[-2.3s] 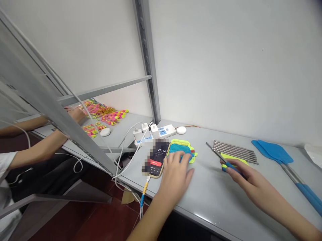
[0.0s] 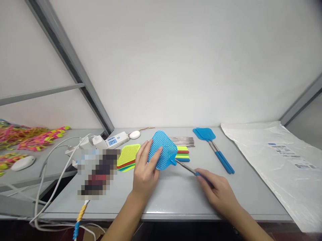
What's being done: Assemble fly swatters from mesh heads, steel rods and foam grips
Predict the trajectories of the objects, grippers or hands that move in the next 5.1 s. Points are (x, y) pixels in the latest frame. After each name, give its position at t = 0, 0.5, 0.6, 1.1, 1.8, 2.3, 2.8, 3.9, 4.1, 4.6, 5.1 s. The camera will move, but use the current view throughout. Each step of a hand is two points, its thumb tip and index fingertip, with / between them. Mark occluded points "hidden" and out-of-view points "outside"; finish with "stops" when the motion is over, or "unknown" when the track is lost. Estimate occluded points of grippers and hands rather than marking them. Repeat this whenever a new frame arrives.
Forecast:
blue mesh swatter head: (162, 150) (159, 149) (159, 149) (157, 147) (177, 155) (156, 145) stops
steel rod with blue grip: (196, 174) (195, 174) (195, 174) (196, 172) (196, 164) (191, 172) (190, 175) (191, 173) (190, 173) (185, 175) (186, 171)
left hand: (153, 161)/(164, 148) (150, 161)/(164, 148) (151, 160)/(164, 149) (154, 159)/(160, 147) (174, 164)/(170, 148) (158, 146)/(162, 142) (163, 149)/(166, 148) (167, 150)/(173, 150) (169, 153)/(176, 152) (168, 153)/(177, 156) (167, 151)/(174, 153)
right hand: (201, 179)/(194, 172) (199, 181)/(193, 174) (199, 180)/(193, 174) (199, 177)/(194, 172) (190, 164)/(196, 174) (193, 176)/(188, 177) (193, 180)/(188, 177) (193, 176)/(187, 175) (192, 176)/(186, 177) (187, 172)/(184, 186) (187, 175)/(184, 175)

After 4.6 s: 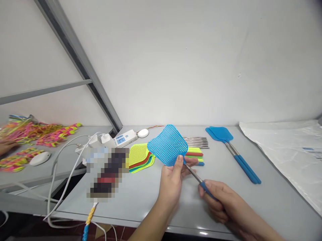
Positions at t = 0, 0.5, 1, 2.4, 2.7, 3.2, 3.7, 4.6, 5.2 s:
blue mesh swatter head: (168, 145) (166, 145) (163, 148) (127, 124) (119, 121) (89, 108) (93, 104) (39, 101) (39, 108)
steel rod with blue grip: (202, 184) (202, 178) (201, 181) (182, 160) (190, 164) (182, 161) (178, 152) (173, 156) (163, 153)
left hand: (182, 157)/(192, 161) (180, 155)/(188, 157) (175, 155)/(181, 154) (170, 150)/(179, 156) (170, 149)/(181, 154) (161, 145)/(170, 150) (183, 151)/(193, 157) (150, 140)/(157, 143) (170, 148)/(177, 157)
right hand: (204, 180)/(201, 196) (204, 183)/(199, 182) (204, 188)/(202, 194) (200, 175)/(202, 181) (221, 184)/(223, 192) (233, 190)/(237, 199) (224, 180)/(226, 187) (257, 196)/(261, 202) (242, 185)/(244, 188)

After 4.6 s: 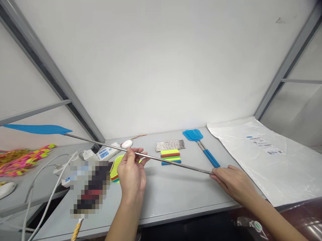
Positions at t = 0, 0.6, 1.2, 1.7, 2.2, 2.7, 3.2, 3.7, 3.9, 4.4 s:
blue mesh swatter head: (38, 129) (36, 134) (68, 125) (67, 127) (62, 123) (82, 99) (75, 130) (66, 125) (64, 126) (98, 125)
steel rod with blue grip: (152, 158) (143, 157) (145, 151) (144, 152) (147, 152) (157, 144) (156, 158) (158, 157) (159, 156) (171, 159)
left hand: (131, 148)/(137, 150) (147, 152)/(154, 158) (139, 145)/(147, 149) (156, 150)/(162, 155) (162, 151)/(162, 166) (187, 156)/(184, 173) (144, 146)/(146, 160) (157, 148)/(160, 162) (157, 149)/(162, 162) (182, 157)/(184, 172)
right hand: (213, 176)/(218, 180) (204, 171)/(207, 174) (208, 168)/(210, 168) (208, 171)/(210, 171) (207, 174)/(208, 175) (202, 174)/(204, 177) (202, 176)/(205, 180) (203, 176)/(207, 180) stops

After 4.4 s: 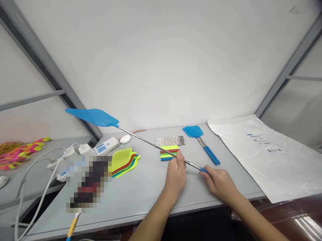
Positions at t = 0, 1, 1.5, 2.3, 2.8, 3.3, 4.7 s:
blue mesh swatter head: (94, 117) (97, 140) (138, 151) (191, 122) (195, 129) (200, 130) (203, 131)
steel rod with blue grip: (171, 154) (173, 160) (190, 166) (210, 152) (207, 145) (210, 146) (212, 146)
left hand: (183, 152)/(185, 167) (123, 140)/(138, 144) (140, 148)/(149, 141) (172, 139)/(175, 137) (167, 149)/(171, 147) (160, 145)/(163, 142) (130, 160)/(135, 153)
right hand: (202, 172)/(206, 177) (201, 172)/(206, 176) (201, 172)/(207, 176) (213, 157)/(211, 154) (210, 144)/(212, 150) (211, 145)/(213, 148) (167, 135)/(168, 138)

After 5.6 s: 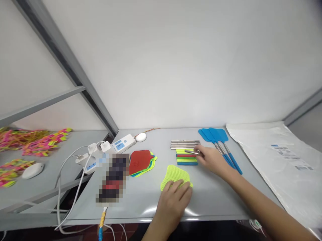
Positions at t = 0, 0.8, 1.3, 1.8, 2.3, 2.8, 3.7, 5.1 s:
lime green mesh swatter head: (175, 179) (175, 174) (167, 182) stops
steel rod: (196, 153) (199, 161) (198, 159) (207, 154) (213, 176) (209, 187) (195, 171) (211, 170)
lime green foam grip: (187, 160) (187, 160) (186, 159) (190, 150) (196, 161) (196, 171) (173, 166) (193, 178)
left hand: (187, 194)/(192, 189) (177, 167)/(175, 159) (183, 163)/(180, 157) (185, 166)/(183, 164) (180, 165)/(179, 161) (196, 174)/(196, 171) (168, 161)/(170, 165) (198, 178)/(199, 184)
right hand: (199, 153)/(195, 151) (195, 161)/(197, 162) (196, 161)/(193, 159) (204, 156)/(202, 154) (210, 171)/(206, 166) (203, 177)/(200, 173) (196, 173)/(196, 174) (228, 149)/(219, 149)

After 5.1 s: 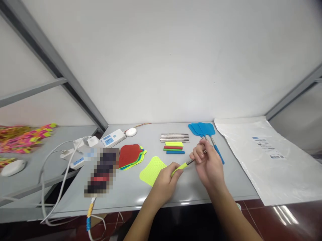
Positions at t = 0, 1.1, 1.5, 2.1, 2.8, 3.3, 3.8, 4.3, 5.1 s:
lime green mesh swatter head: (153, 171) (153, 171) (153, 171) (153, 171) (168, 159) (195, 125) (192, 127) (186, 134) (193, 127)
steel rod: (193, 161) (192, 156) (192, 156) (157, 161) (140, 163) (180, 152) (178, 154) (178, 157) (187, 158)
lime green foam grip: (178, 169) hidden hidden (157, 167) hidden hidden hidden hidden (182, 184)
left hand: (182, 169)/(183, 174) (190, 161)/(195, 162) (191, 164)/(195, 162) (157, 166)/(159, 169) (145, 166)/(150, 163) (182, 154)/(181, 163) (181, 155)/(180, 164) (181, 158)/(180, 166) (184, 154)/(189, 169)
right hand: (208, 142)/(201, 142) (188, 147)/(188, 157) (188, 149)/(189, 159) (168, 163)/(165, 155) (166, 159)/(166, 155) (195, 128)/(191, 124) (189, 131)/(185, 128) (183, 139)/(178, 135) (192, 130)/(185, 129)

